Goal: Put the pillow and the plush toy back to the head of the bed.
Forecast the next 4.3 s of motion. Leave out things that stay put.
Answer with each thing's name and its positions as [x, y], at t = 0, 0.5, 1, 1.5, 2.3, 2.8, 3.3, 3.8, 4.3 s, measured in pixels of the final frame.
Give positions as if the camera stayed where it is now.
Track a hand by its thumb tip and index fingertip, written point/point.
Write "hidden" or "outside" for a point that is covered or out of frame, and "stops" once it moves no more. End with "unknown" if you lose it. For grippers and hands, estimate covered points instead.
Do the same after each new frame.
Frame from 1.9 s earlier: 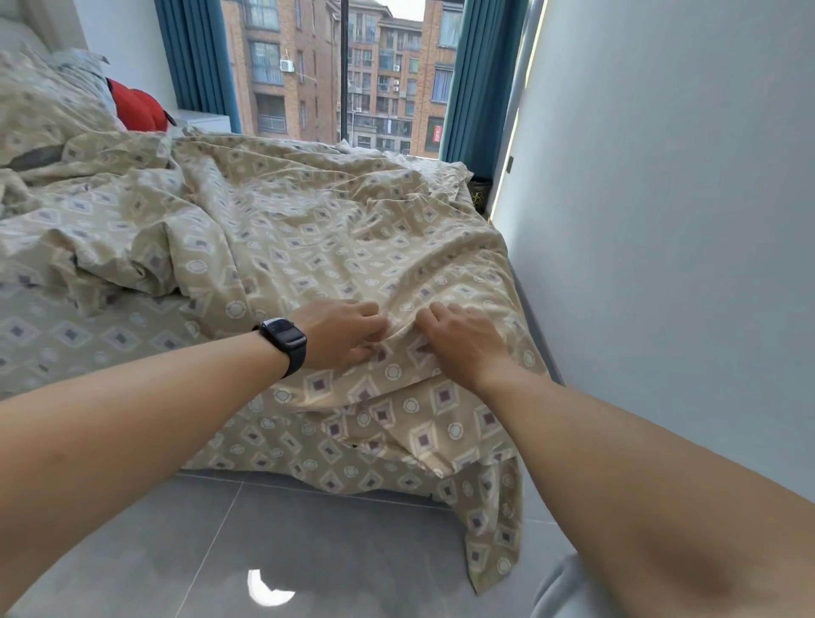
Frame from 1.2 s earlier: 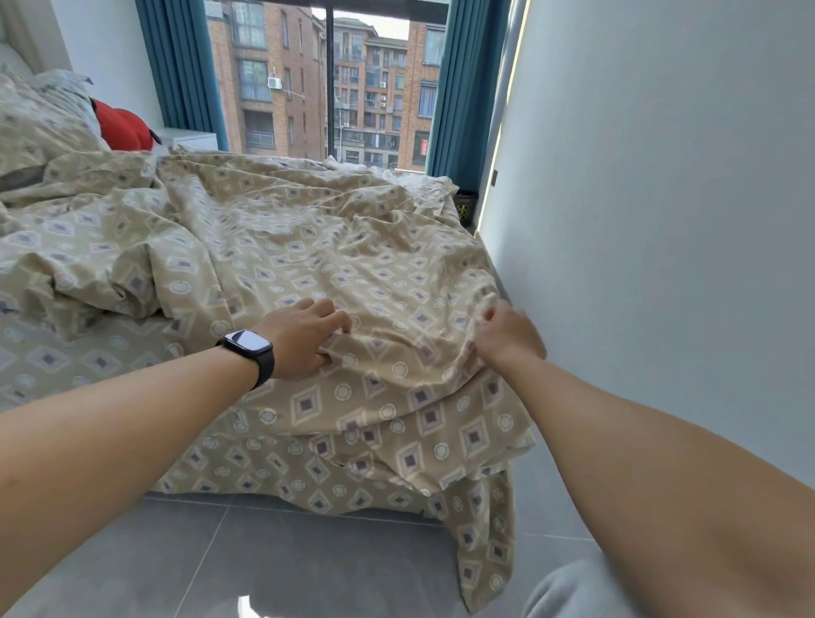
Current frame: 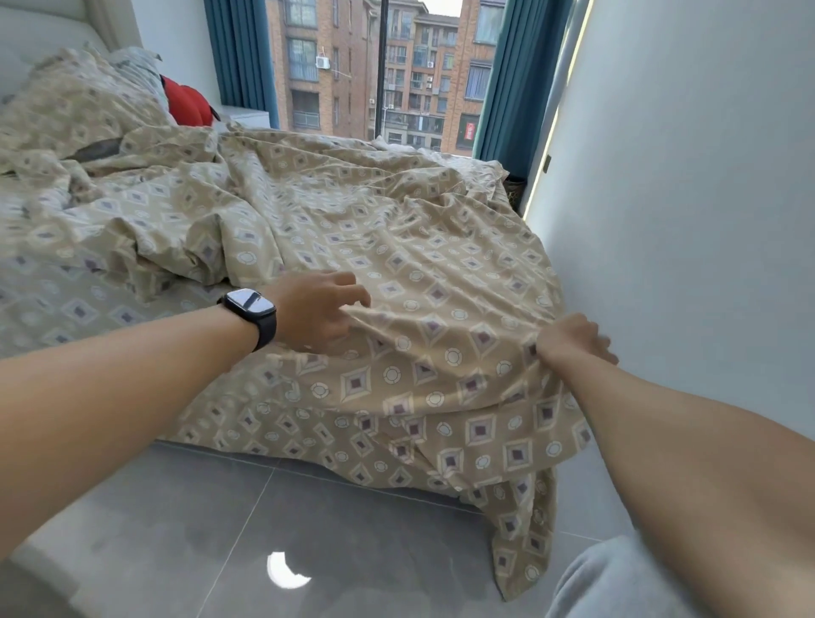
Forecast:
beige diamond-patterned duvet cover: [350, 236] [341, 224] [350, 209] [343, 216] [338, 222] [331, 212] [326, 210] [324, 205] [312, 209]
left hand: [350, 315]/[367, 304] [201, 294]/[196, 264] [213, 250]/[181, 199] [260, 265]/[231, 215] [200, 283]/[186, 290] [214, 318]/[199, 331] [222, 244]/[216, 239] [170, 235]/[150, 237] [95, 233]/[90, 233]
right hand: [561, 334]/[574, 332] [198, 302]/[229, 264] [299, 261]/[284, 245] [289, 269]/[259, 243] [222, 318]/[233, 302] [257, 248]/[251, 246] [221, 238]/[219, 231] [249, 208]/[253, 208] [245, 227]/[243, 223]

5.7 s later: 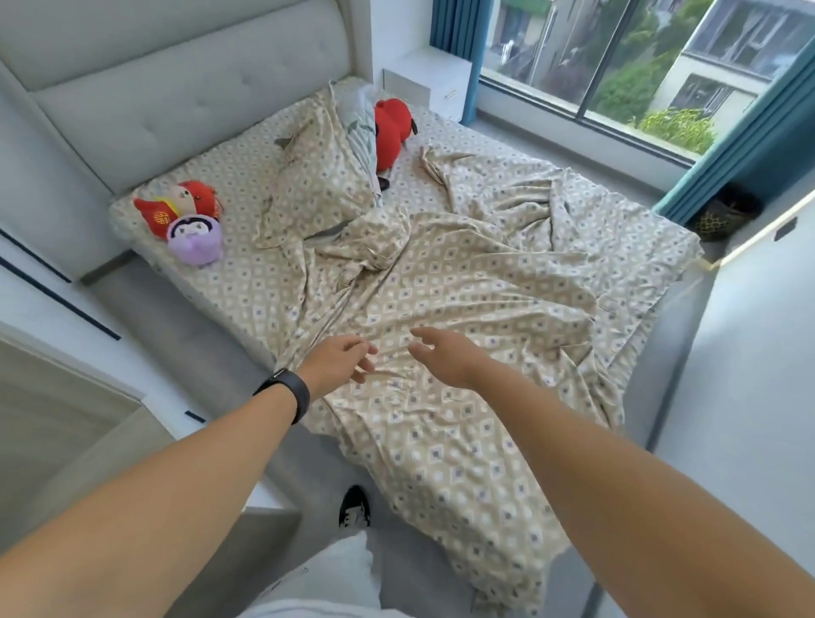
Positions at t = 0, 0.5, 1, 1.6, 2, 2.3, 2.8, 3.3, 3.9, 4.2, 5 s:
beige diamond-patterned duvet cover: [471, 299] [471, 299] [471, 299] [469, 294] [465, 301] [448, 278] [431, 256] [458, 244] [476, 282] [474, 309] [469, 322]
left hand: [363, 346]/[376, 359] [364, 299]/[374, 308] [306, 242]/[312, 251] [304, 246]/[285, 251] [304, 261]/[302, 267] [251, 230]/[251, 237] [187, 187]/[182, 192] [316, 184]/[327, 176] [349, 306]/[361, 308] [323, 363]/[332, 370] [526, 506]/[526, 507]
right hand: [409, 344]/[412, 328] [421, 276]/[423, 273] [356, 220]/[358, 222] [327, 235]/[328, 240] [351, 251]/[353, 257] [368, 247]/[368, 251] [335, 188]/[335, 190] [306, 151]/[311, 172] [541, 270]/[530, 280] [525, 365]/[525, 379] [607, 476]/[598, 474]

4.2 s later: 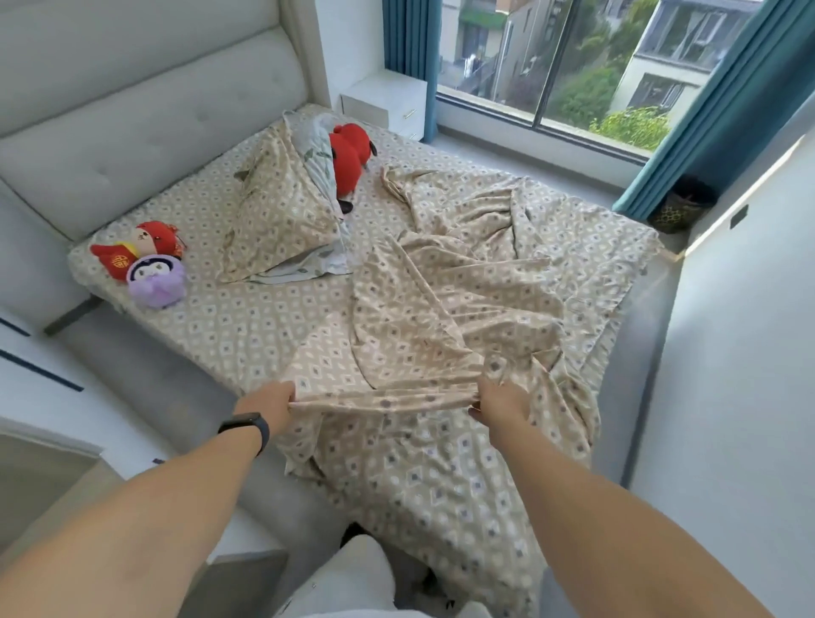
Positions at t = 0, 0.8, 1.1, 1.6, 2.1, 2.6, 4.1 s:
beige diamond-patterned duvet cover: [439, 325] [443, 335] [443, 335] [443, 335] [443, 335] [554, 282] [511, 335]
left hand: [276, 401]/[286, 407] [489, 530]/[490, 530] [571, 496]/[575, 495] [601, 452]/[609, 453] [603, 407]/[609, 407] [635, 363]/[641, 360] [586, 373]/[577, 374]
right hand: [479, 383]/[482, 397] [564, 490]/[557, 489] [622, 469]/[610, 468] [633, 404]/[618, 406] [619, 349]/[615, 356] [635, 312]/[627, 319] [586, 358]/[568, 357]

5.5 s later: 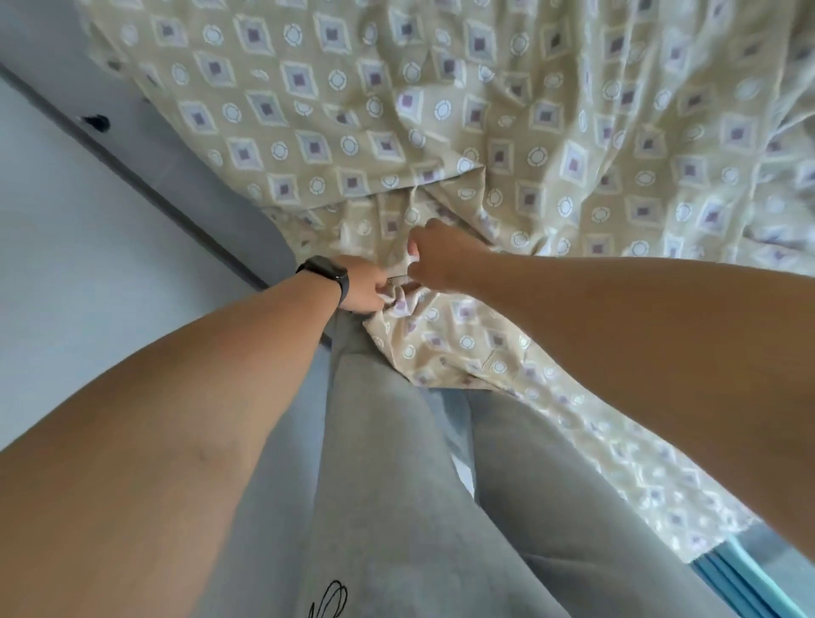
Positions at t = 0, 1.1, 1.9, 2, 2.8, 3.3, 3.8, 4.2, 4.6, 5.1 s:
beige diamond-patterned duvet cover: [535, 140] [537, 61] [567, 72] [561, 67] [611, 117] [598, 129] [609, 139] [612, 162] [619, 170] [633, 158]
left hand: [373, 298]/[365, 294] [321, 313]/[324, 315] [338, 252]/[341, 270] [342, 252]/[342, 265] [523, 375]/[523, 350] [510, 430]/[513, 419] [571, 463]/[566, 452] [633, 496]/[631, 479] [632, 570]/[624, 555] [712, 558]/[692, 535]
right hand: [416, 261]/[417, 248] [382, 321]/[367, 306] [424, 329]/[407, 317] [418, 324]/[405, 314] [560, 380]/[554, 345] [569, 419]/[554, 414] [633, 470]/[623, 442] [666, 498]/[664, 472] [677, 548]/[669, 534] [721, 528]/[711, 505]

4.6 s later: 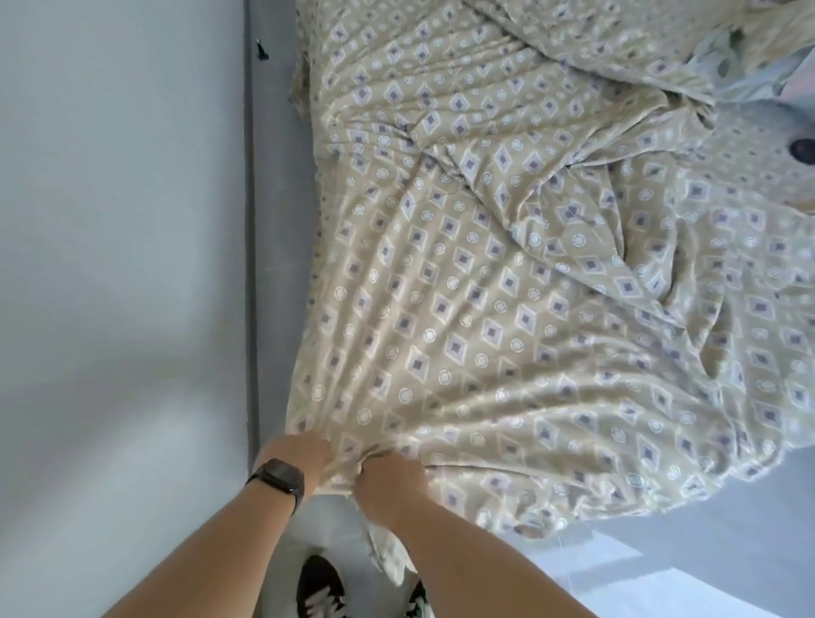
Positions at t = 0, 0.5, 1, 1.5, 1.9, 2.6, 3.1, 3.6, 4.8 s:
beige diamond-patterned duvet cover: [522, 248] [528, 266] [556, 294] [571, 342] [604, 410] [594, 434] [579, 459] [583, 460] [583, 450]
left hand: [310, 449]/[317, 451] [405, 500]/[403, 457] [411, 521]/[417, 495] [429, 505]/[436, 481] [452, 496]/[445, 504] [441, 563]/[420, 551] [451, 544]/[448, 548] [442, 521]/[450, 540] [440, 522]/[441, 544]
right hand: [377, 478]/[380, 479] [437, 478]/[441, 440] [472, 477]/[453, 462] [454, 479]/[446, 460] [462, 500]/[471, 492] [456, 560]/[454, 545] [470, 525]/[473, 517] [499, 509]/[491, 520] [499, 518]/[499, 503]

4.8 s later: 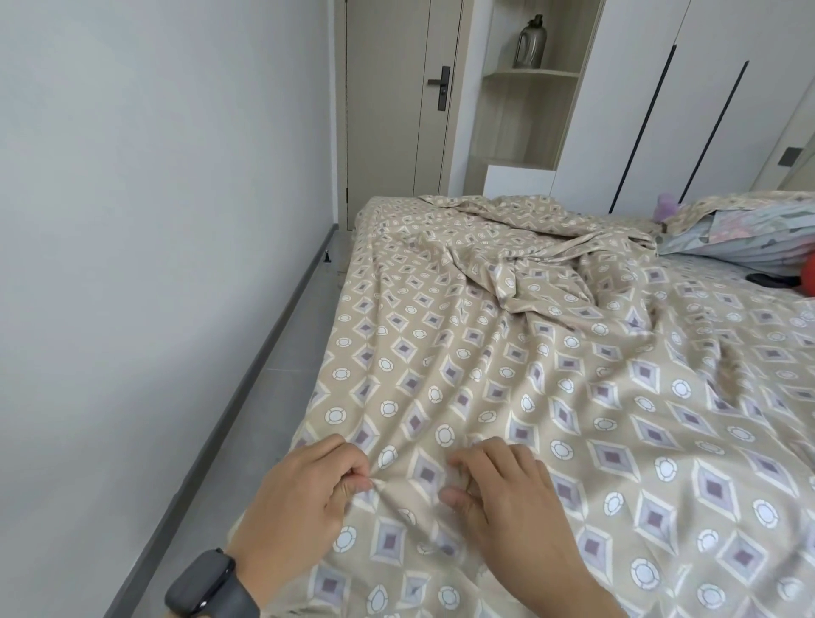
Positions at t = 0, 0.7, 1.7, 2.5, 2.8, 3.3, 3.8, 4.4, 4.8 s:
beige diamond-patterned duvet cover: [535, 331] [537, 334] [537, 342] [535, 348] [534, 349] [536, 348] [537, 350] [540, 320] [559, 300]
left hand: [363, 479]/[355, 489] [343, 472]/[346, 491] [302, 472]/[282, 503] [385, 503]/[390, 448] [392, 508]/[400, 452] [420, 509]/[427, 466] [431, 522]/[443, 463] [717, 523]/[677, 400] [740, 394]/[640, 327]
right hand: [450, 487]/[454, 474] [502, 505]/[477, 500] [422, 526]/[431, 531] [484, 499]/[475, 497] [472, 483]/[474, 477] [503, 453]/[500, 458] [498, 461]/[498, 468] [712, 401]/[718, 379] [717, 369]/[737, 352]

